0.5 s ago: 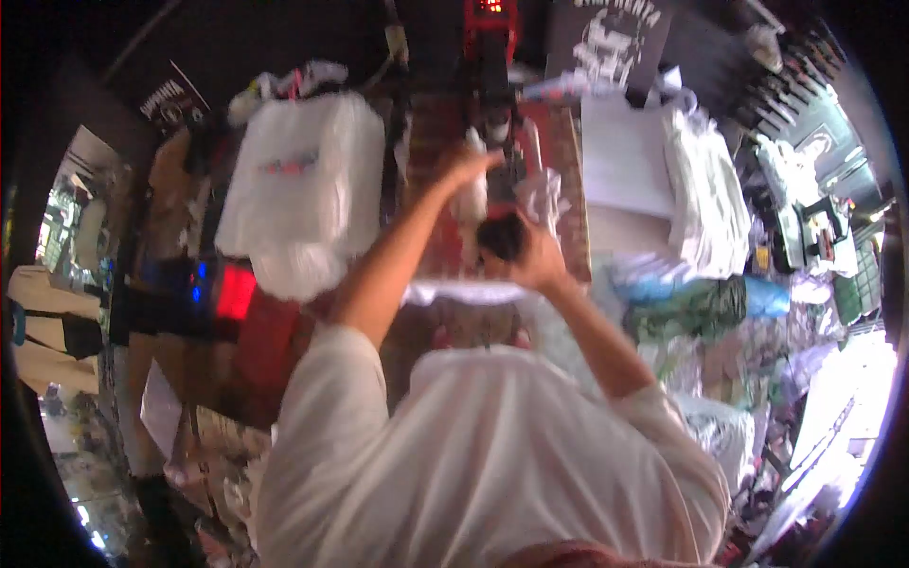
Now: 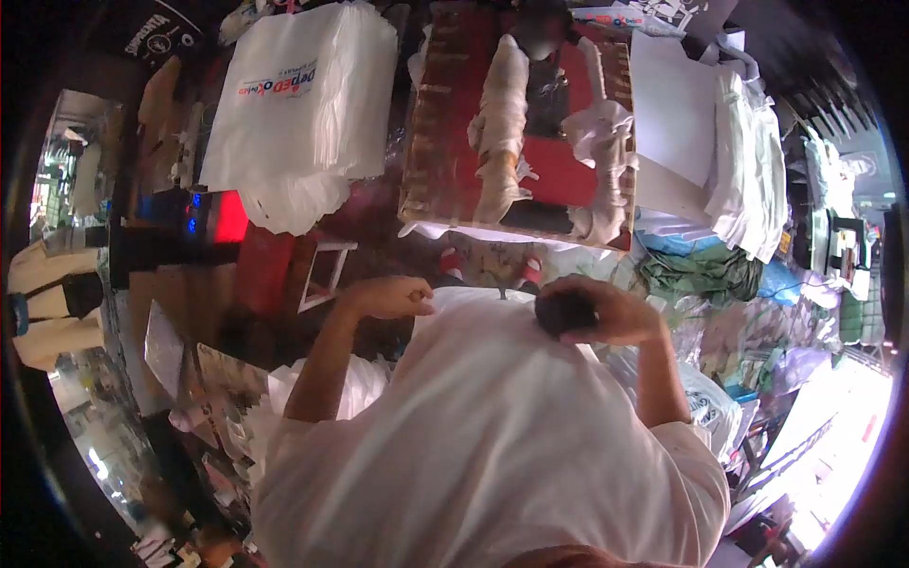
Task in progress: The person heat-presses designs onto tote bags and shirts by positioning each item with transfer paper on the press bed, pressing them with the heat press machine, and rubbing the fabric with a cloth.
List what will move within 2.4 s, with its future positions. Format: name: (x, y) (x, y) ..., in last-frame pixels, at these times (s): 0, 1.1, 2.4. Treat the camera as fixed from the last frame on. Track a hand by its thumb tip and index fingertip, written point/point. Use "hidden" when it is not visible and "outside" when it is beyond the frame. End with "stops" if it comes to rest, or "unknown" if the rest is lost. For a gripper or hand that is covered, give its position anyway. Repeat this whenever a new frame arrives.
black cloth wad: (564, 312) (530, 233) hidden
left hand: (431, 309)/(433, 296) (436, 379)/(441, 312) (416, 359)/(426, 301)
right hand: (567, 347)/(550, 299) (531, 243)/(536, 212) (513, 137)/(510, 124)

